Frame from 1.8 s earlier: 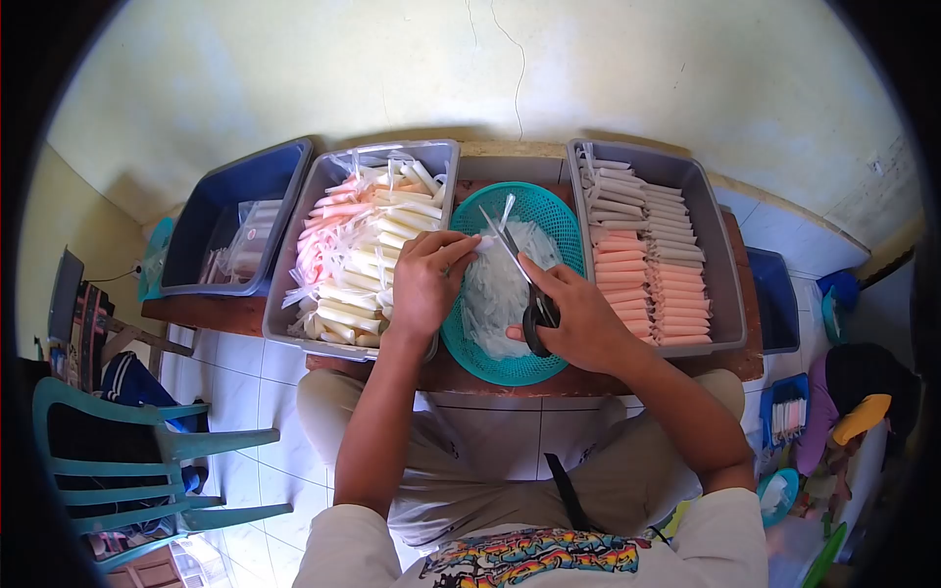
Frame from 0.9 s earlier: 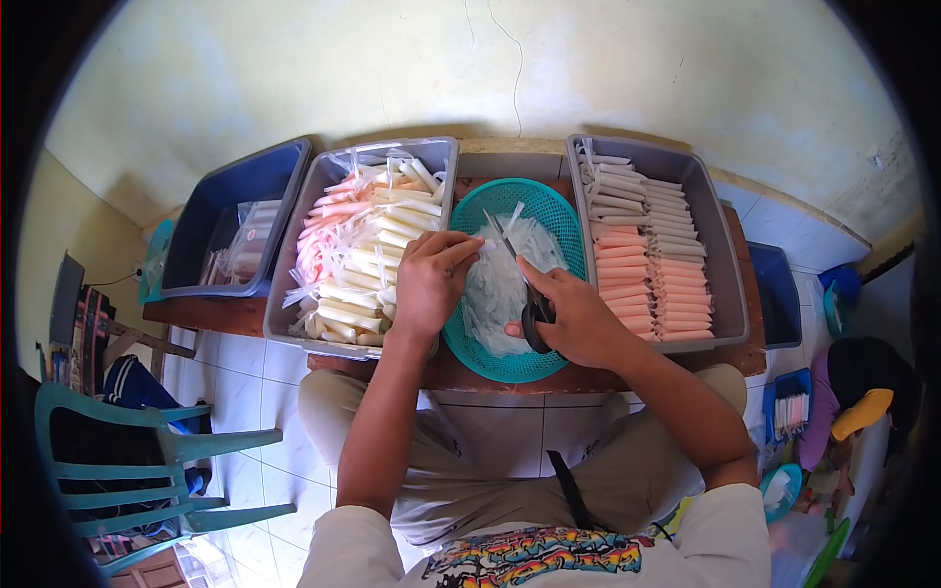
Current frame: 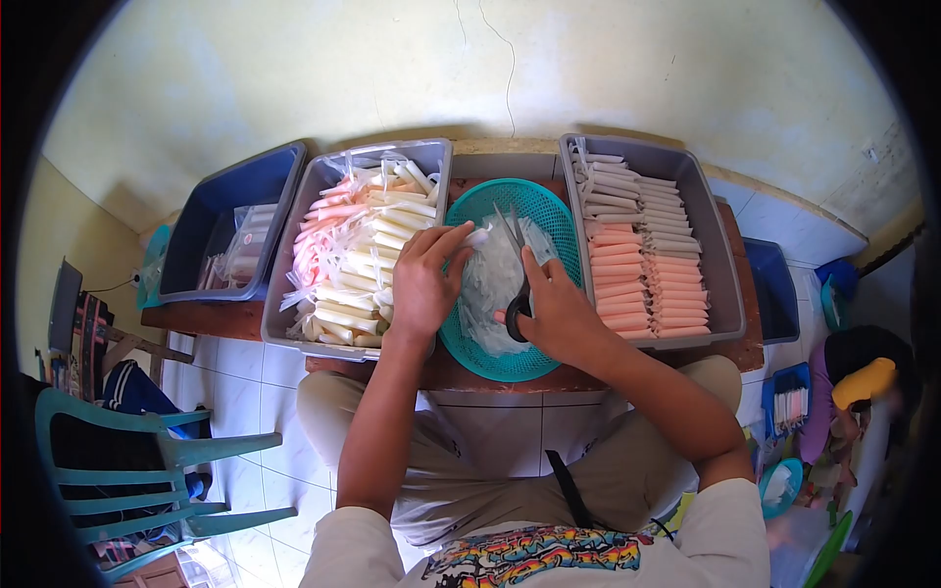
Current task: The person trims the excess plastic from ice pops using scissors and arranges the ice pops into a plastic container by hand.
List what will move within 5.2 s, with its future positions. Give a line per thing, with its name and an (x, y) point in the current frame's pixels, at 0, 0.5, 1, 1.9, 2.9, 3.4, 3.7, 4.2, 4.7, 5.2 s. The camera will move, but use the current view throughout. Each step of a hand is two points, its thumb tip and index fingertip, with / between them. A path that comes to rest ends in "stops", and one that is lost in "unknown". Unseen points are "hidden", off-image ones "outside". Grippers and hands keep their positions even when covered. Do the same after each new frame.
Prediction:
white ice pop: (466, 243) (472, 244) (476, 247) (539, 250) (674, 226) (670, 239) (670, 239) (666, 245) (666, 244) (679, 242)
left hand: (467, 251)/(470, 224) (469, 255)/(478, 225) (472, 256)/(482, 221) (537, 252)/(522, 213) (659, 229)/(661, 214) (649, 247)/(657, 231) (651, 251)/(659, 232) (650, 260)/(659, 231) (645, 251)/(656, 229) (659, 218)/(670, 204)
right hand: (501, 316)/(532, 248) (514, 314)/(518, 262) (503, 320)/(512, 278) (566, 283)/(570, 249) (693, 228)/(688, 227) (688, 232)/(683, 236) (688, 233)/(683, 237) (689, 236)/(683, 239) (688, 238)/(683, 239) (698, 211)/(697, 198)

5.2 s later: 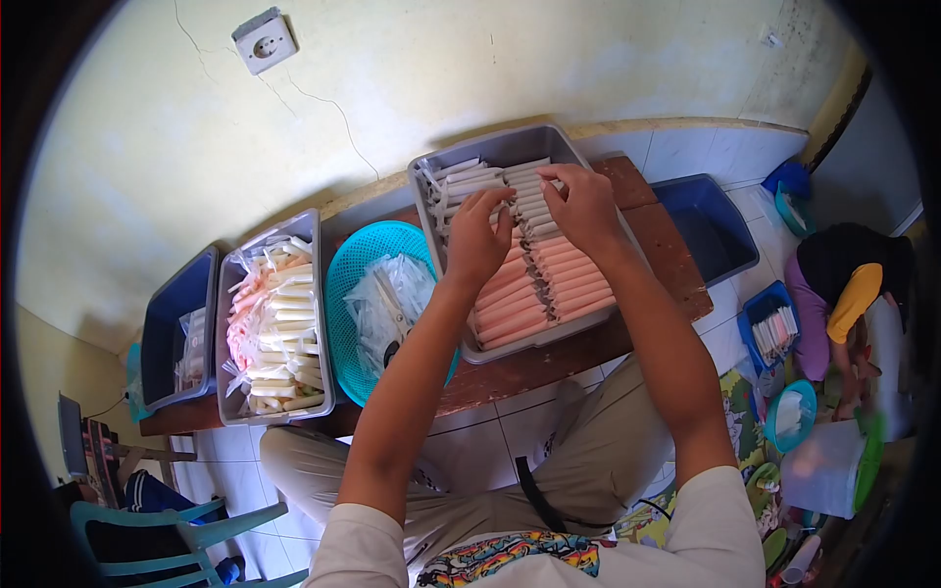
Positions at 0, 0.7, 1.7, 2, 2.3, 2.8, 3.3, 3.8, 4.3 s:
white ice pop: hidden hidden (482, 205) (482, 205) (479, 207) (484, 208) (488, 222) (396, 230) (388, 262)
left hand: (507, 208)/(513, 190) (389, 265)/(393, 251) (467, 224)/(471, 211) (463, 215)/(469, 202) (456, 224)/(465, 212) (459, 219)/(466, 206) (467, 224)/(469, 208) (425, 236)/(406, 208) (390, 270)/(383, 249)
right hand: (546, 183)/(542, 170) (431, 250)/(427, 232) (505, 205)/(498, 184) (500, 208)/(492, 191) (494, 211)/(492, 198) (498, 212)/(493, 204) (508, 227)/(504, 213) (436, 251)/(436, 234) (396, 264)/(394, 241)

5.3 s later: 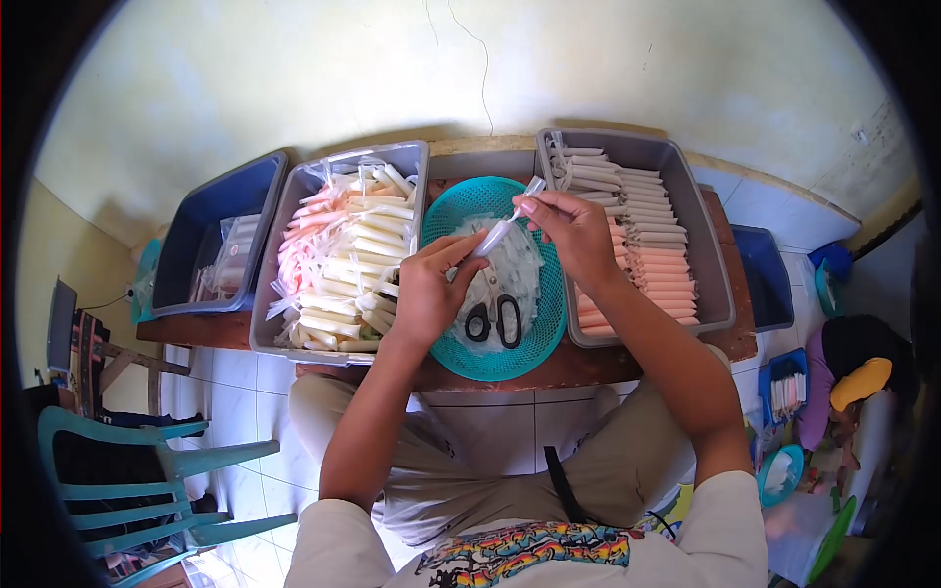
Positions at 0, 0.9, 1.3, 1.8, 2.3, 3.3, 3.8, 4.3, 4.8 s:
black-handled scissors: (493, 298) (490, 283) (488, 277) (504, 281) (504, 276) (500, 265) stops
white ice pop: (490, 243) (450, 225) (448, 230) (429, 223) (415, 213) (446, 233) (444, 240) (440, 238) (449, 232)
left hand: (486, 263)/(486, 231) (452, 244)/(445, 214) (449, 248)/(443, 220) (433, 239)/(425, 211) (418, 230)/(411, 204) (446, 250)/(443, 221) (436, 254)/(441, 229) (434, 254)/(435, 230) (447, 249)/(444, 225)
right hand: (525, 204)/(513, 202) (482, 330)/(498, 282) (484, 318)/(497, 264) (505, 325)/(507, 261) (488, 345)/(494, 248) (475, 310)/(496, 233) (470, 318)/(493, 251) (474, 313)/(500, 247) (495, 306)/(501, 253)

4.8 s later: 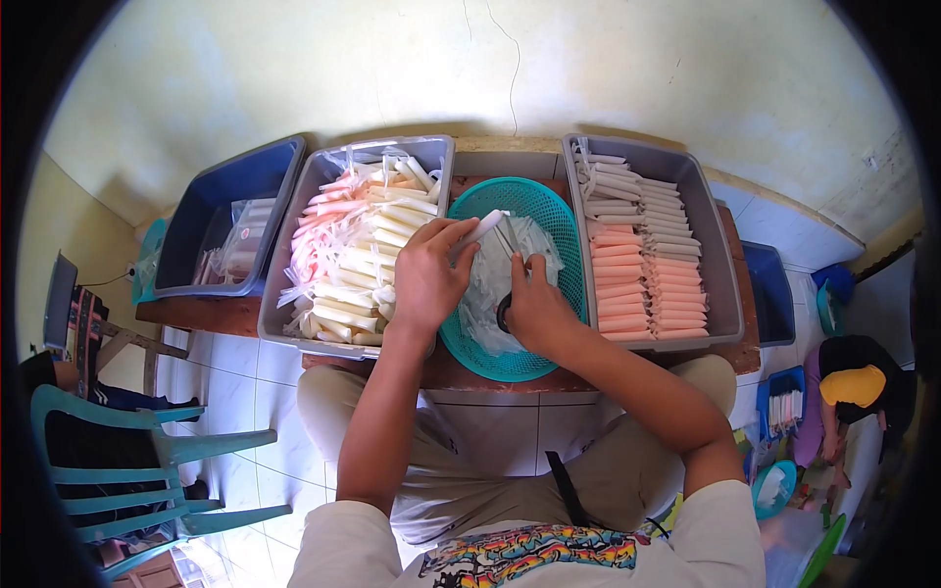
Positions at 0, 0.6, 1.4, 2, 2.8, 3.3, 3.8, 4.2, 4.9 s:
white ice pop: (479, 229) (487, 231) (493, 225) (543, 252) (674, 216) (675, 212) (672, 227) (668, 229) (664, 239)
left hand: (474, 246)/(473, 222) (484, 248)/(481, 224) (491, 246)/(488, 213) (539, 282)/(538, 243) (678, 221)/(668, 207) (667, 207)/(661, 198) (653, 231)/(662, 218) (645, 233)/(658, 222) (638, 242)/(657, 227)
right hand: (514, 306)/(523, 254) (505, 315)/(517, 267) (499, 312)/(508, 266) (551, 260)/(554, 249) (678, 230)/(681, 213) (693, 223)/(692, 215) (691, 223)/(684, 226) (687, 229)/(682, 235) (687, 237)/(684, 242)

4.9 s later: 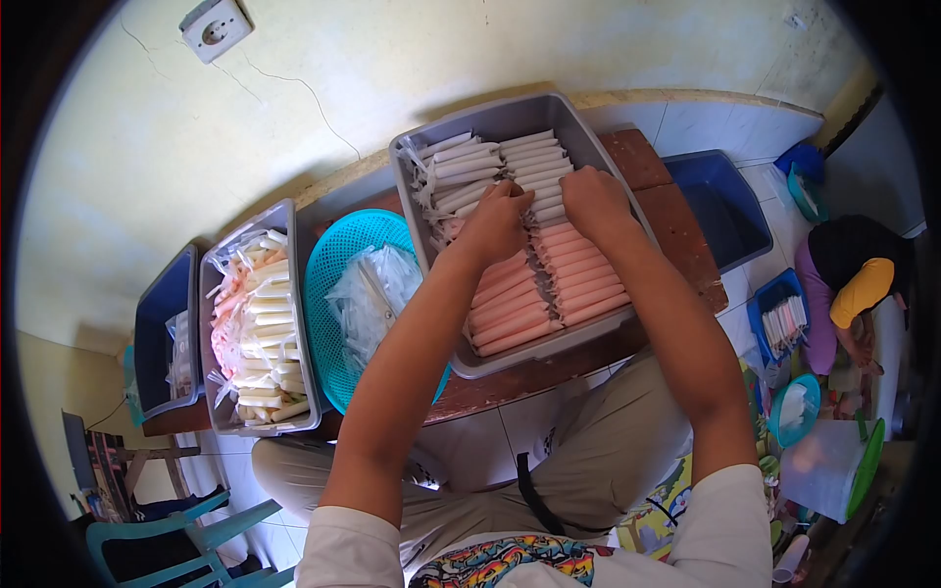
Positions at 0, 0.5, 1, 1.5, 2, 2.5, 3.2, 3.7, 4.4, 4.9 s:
white ice pop: hidden hidden hidden (473, 175) (471, 173) (456, 177) (401, 263) (381, 287) (341, 289) (334, 292)
left hand: (512, 221)/(532, 193) (507, 220)/(530, 192) (463, 186)/(472, 168) (445, 183)/(452, 164) (444, 185)/(456, 167) (437, 181)/(442, 152) (385, 278)/(359, 241) (377, 313)/(367, 288) (342, 311)/(327, 287) (334, 313)/(318, 291)
right hand: (573, 189)/(574, 195) (572, 188)/(573, 194) (529, 189)/(520, 165) (486, 168)/(480, 153) (486, 170)/(488, 160) (481, 185)/(487, 177) (396, 281)/(402, 252) (380, 292)/(382, 279) (375, 348)/(368, 309) (384, 361)/(395, 307)

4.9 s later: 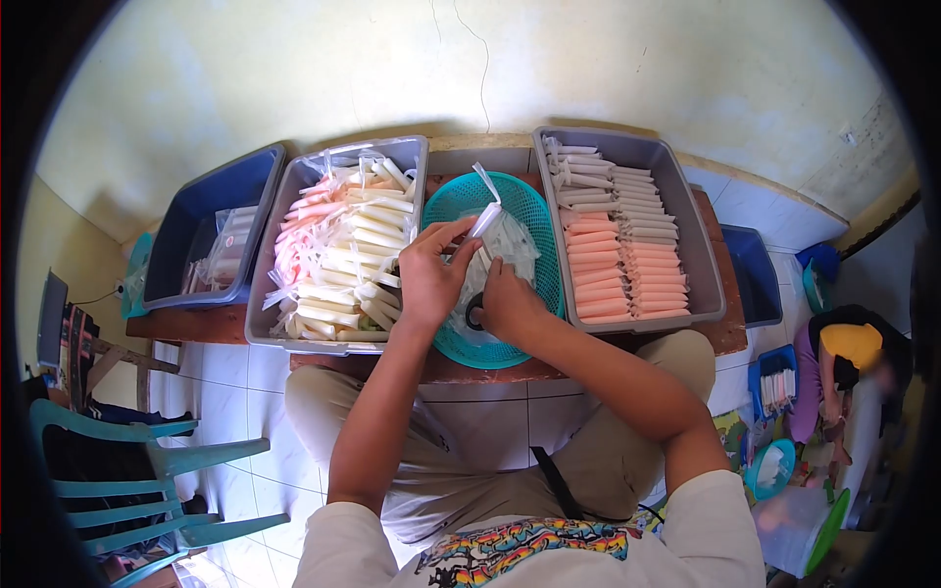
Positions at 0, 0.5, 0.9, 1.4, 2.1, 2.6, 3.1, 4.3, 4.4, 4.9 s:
black-handled scissors: (487, 281) (491, 272) (508, 260) (513, 254) (508, 260) (505, 266) (505, 266) (480, 272) (481, 272) (496, 288)
white ice pop: (482, 225) (467, 215) (431, 203) (451, 212) (449, 221) (448, 226) (442, 226) (458, 219) (459, 219) (483, 217)
left hand: (479, 243)/(474, 217) (461, 234)/(458, 208) (423, 223)/(420, 195) (435, 229)/(443, 202) (429, 233)/(440, 210) (427, 237)/(438, 216) (422, 237)/(432, 218) (454, 239)/(452, 194) (456, 241)/(451, 192) (494, 240)/(473, 197)
right hand: (477, 312)/(501, 266) (486, 312)/(500, 259) (510, 312)/(512, 237) (503, 318)/(513, 232) (496, 321)/(508, 242) (492, 324)/(504, 250) (489, 316)/(509, 250) (483, 305)/(487, 273) (484, 307)/(487, 279) (520, 270)/(528, 235)

